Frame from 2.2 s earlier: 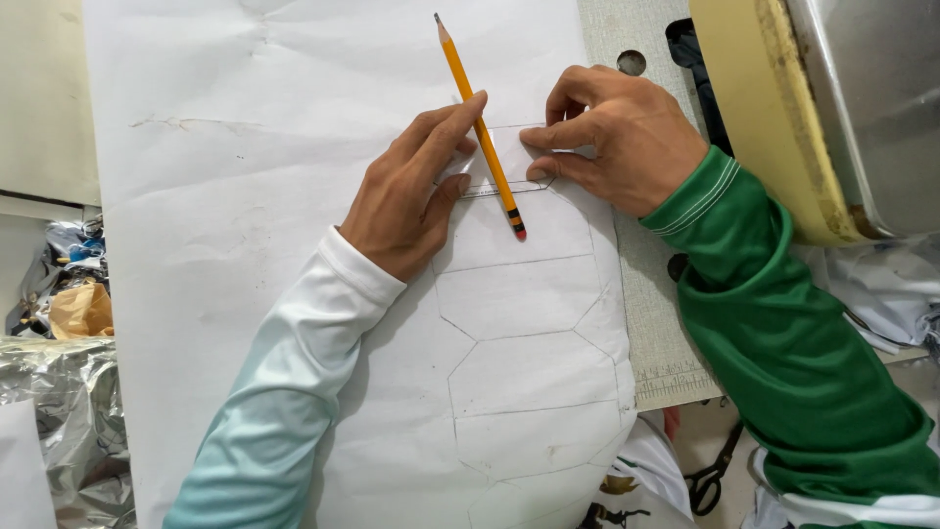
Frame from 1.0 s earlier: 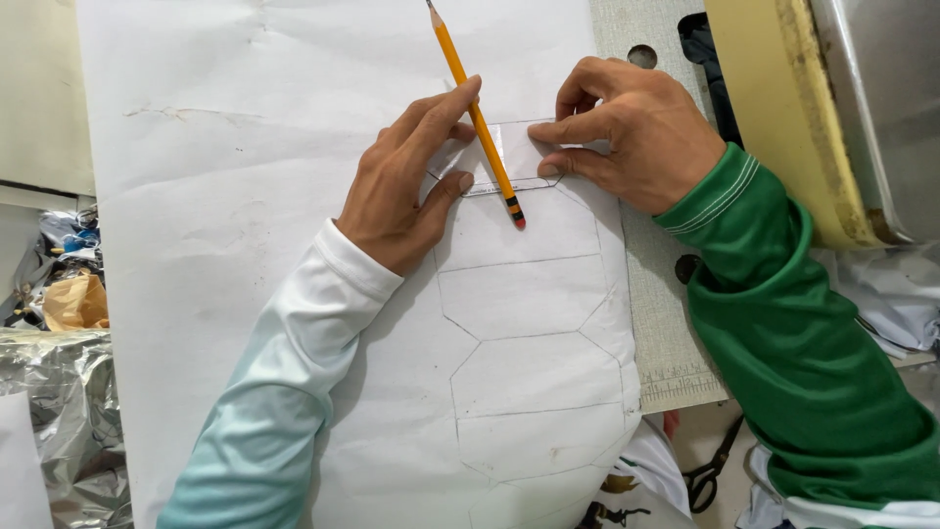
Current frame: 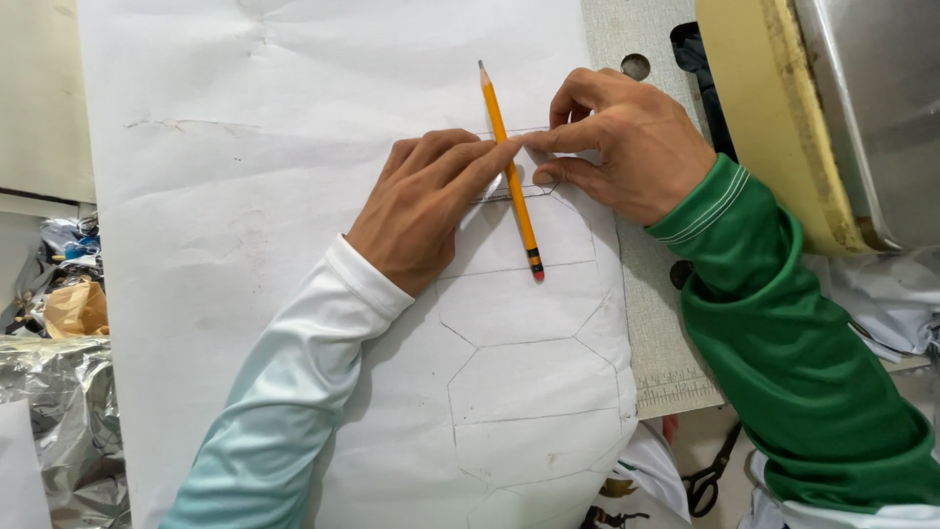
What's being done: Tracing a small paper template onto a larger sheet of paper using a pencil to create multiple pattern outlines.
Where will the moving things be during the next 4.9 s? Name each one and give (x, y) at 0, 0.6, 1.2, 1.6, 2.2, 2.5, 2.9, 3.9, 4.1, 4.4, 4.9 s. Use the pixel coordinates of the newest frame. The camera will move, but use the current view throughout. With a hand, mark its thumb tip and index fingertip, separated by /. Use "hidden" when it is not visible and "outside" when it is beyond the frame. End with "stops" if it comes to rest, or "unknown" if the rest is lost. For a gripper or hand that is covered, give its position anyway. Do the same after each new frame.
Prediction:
yellow pencil: (510, 170) (510, 180) (572, 182) (761, 70) (666, 185) (660, 176) (643, 182) (672, 207) (697, 176) (658, 102) (649, 108)
small white paper template: (510, 163) (502, 164) (501, 160) (500, 155) (489, 159) (491, 155) (489, 156) stops
left hand: (447, 188)/(516, 140) (468, 193)/(538, 160) (448, 191)/(503, 155) (463, 184)/(527, 164) (508, 166)/(538, 143) (487, 190)/(541, 156) (497, 189)/(545, 156) (504, 180)/(541, 144) stops
right hand: (533, 171)/(528, 148) (536, 168)/(539, 124) (605, 163)/(623, 160) (754, 115)/(773, 76) (608, 143)/(608, 116) (603, 156)/(608, 138) (592, 155)/(596, 136) (607, 179)/(608, 152) (613, 158)/(613, 147) (601, 123)/(599, 131) (588, 131)/(589, 137)

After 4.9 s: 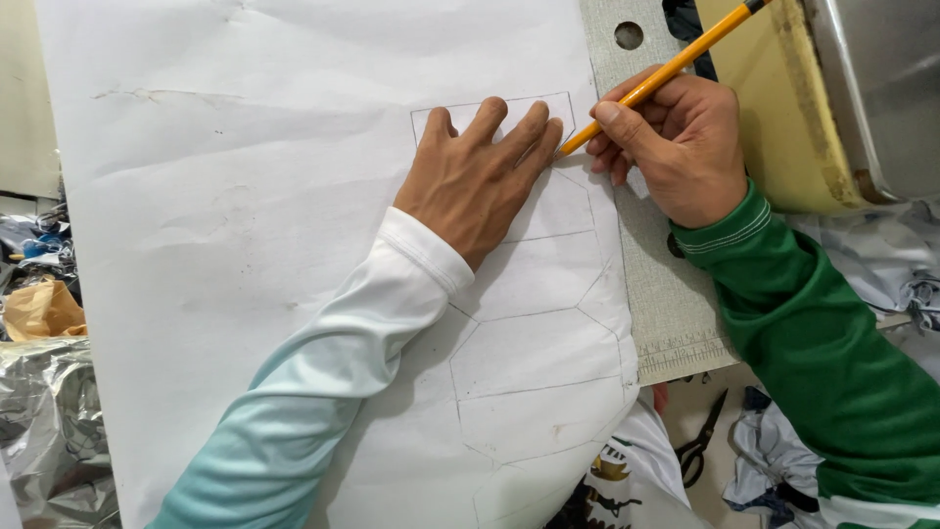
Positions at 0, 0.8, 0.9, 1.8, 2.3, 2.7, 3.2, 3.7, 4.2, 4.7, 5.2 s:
yellow pencil: (661, 76) (682, 59) (710, 50) (598, 113) (599, 120) (644, 79) (544, 37) (529, 49) (540, 41) (624, 22) (671, 16)
left hand: (510, 156)/(545, 122) (514, 152)/(550, 120) (513, 153)/(553, 120) (489, 145)/(501, 157) (609, 247)/(544, 147) (607, 255)/(538, 159) (608, 264)/(538, 149) (607, 264)/(537, 146) (603, 271)/(537, 147) stops
right hand: (598, 102)/(597, 110) (633, 63)/(630, 74) (651, 56)/(649, 57) (547, 127)/(559, 107) (547, 131)/(556, 107) (596, 66)/(571, 26) (483, 55)/(492, 57) (469, 68)/(478, 67) (472, 62)/(482, 64) (552, 47)/(557, 55) (606, 50)/(604, 59)

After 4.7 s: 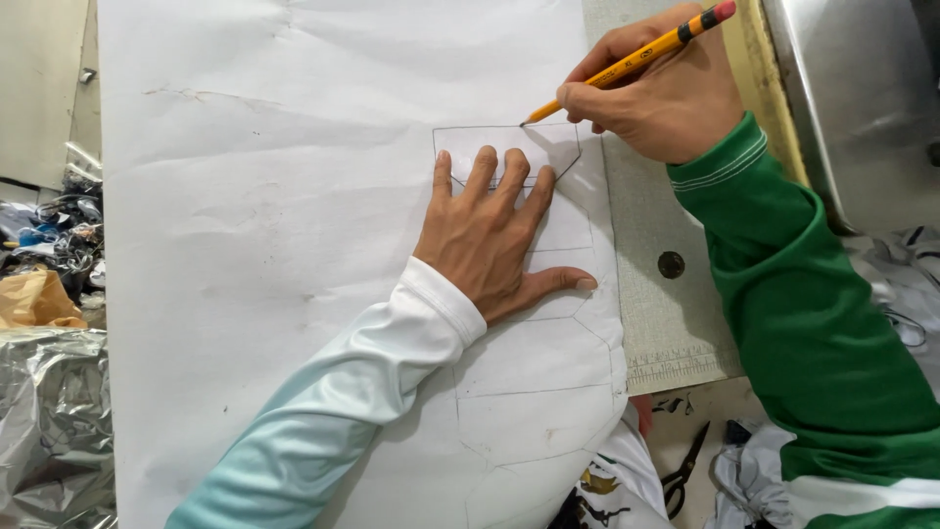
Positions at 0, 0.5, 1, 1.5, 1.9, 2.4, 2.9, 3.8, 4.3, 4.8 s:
yellow pencil: (624, 68) (664, 65) (669, 67) (672, 71) (588, 102) (547, 128) (533, 140) (434, 109) (351, 128) (379, 157)
left hand: (597, 289)/(539, 169) (597, 287)/(543, 170) (595, 287)/(545, 169) (598, 286)/(546, 170) (600, 286)/(548, 177) (589, 258)/(543, 170) (547, 233)/(517, 201) (460, 106)/(442, 120) (362, 119)/(400, 118) (401, 128)/(426, 162)
right hand: (560, 83)/(564, 90) (607, 90)/(605, 97) (610, 86)/(616, 95) (610, 90)/(618, 101) (550, 104)/(536, 89) (543, 149)/(533, 102) (528, 165)/(508, 117) (523, 174)/(469, 173) (512, 178)/(465, 175) (509, 179)/(464, 175)

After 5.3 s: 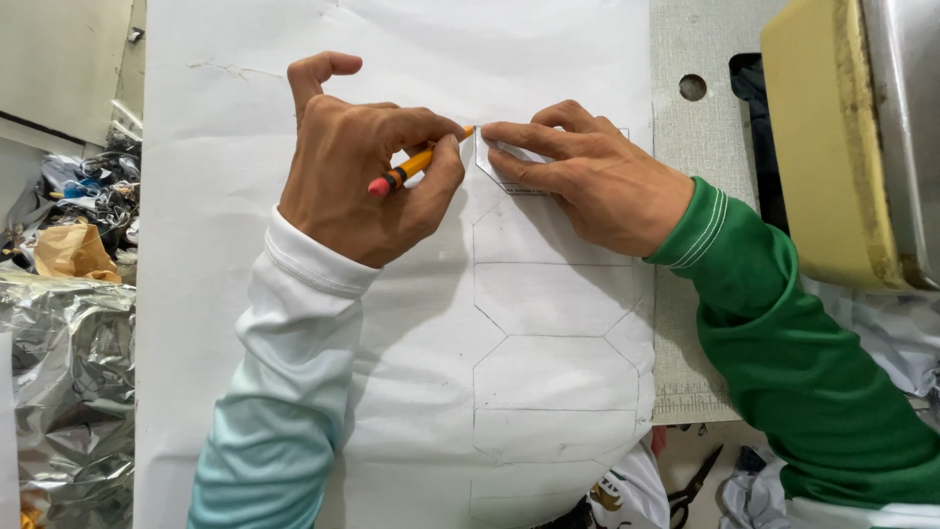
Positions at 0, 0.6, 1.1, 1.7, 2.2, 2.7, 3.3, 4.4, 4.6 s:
yellow pencil: (423, 159) (424, 168) (427, 183) (428, 215) (406, 190) (398, 170) (363, 143) (435, 203) (445, 210)
left hand: (444, 142)/(462, 157) (437, 145)/(468, 159) (443, 162)/(467, 179) (449, 197)/(475, 205) (461, 179)/(469, 203) (461, 153)/(456, 199) (414, 134)/(432, 162) (475, 188)/(467, 195) (483, 192)/(473, 201)

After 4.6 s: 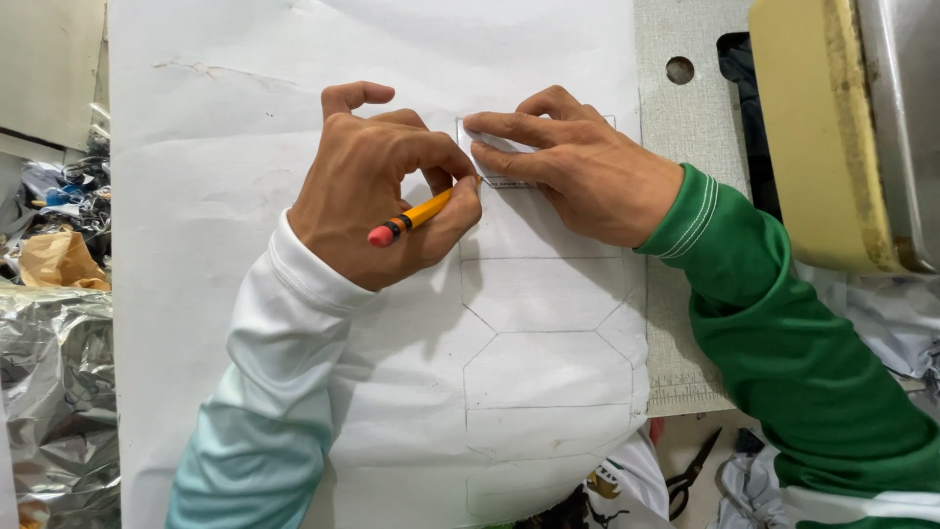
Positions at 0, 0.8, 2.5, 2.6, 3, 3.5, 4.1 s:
yellow pencil: (427, 210) (337, 79) (419, 63) (419, 52) (434, 120) (457, 115) (463, 105)
small white paper template: (536, 151) (608, 116) (548, 125) (547, 115) (571, 195) (578, 215) (577, 191)
large white paper sheet: (378, 248) (378, 248) (381, 282) (377, 273) (385, 333) (403, 354) (398, 339)
left hand: (466, 190)/(456, 199) (403, 89)/(367, 28) (508, 120)/outside (507, 117)/outside (528, 187)/(423, 59) (534, 185)/(451, 52) (512, 216)/(470, 56)
right hand: (533, 160)/(473, 158) (578, 92)/(584, 66) (451, 495)/(433, 456) (438, 369)/(446, 384) (582, 431)/(575, 385) (603, 247)/(584, 212) (589, 196)/(595, 158)

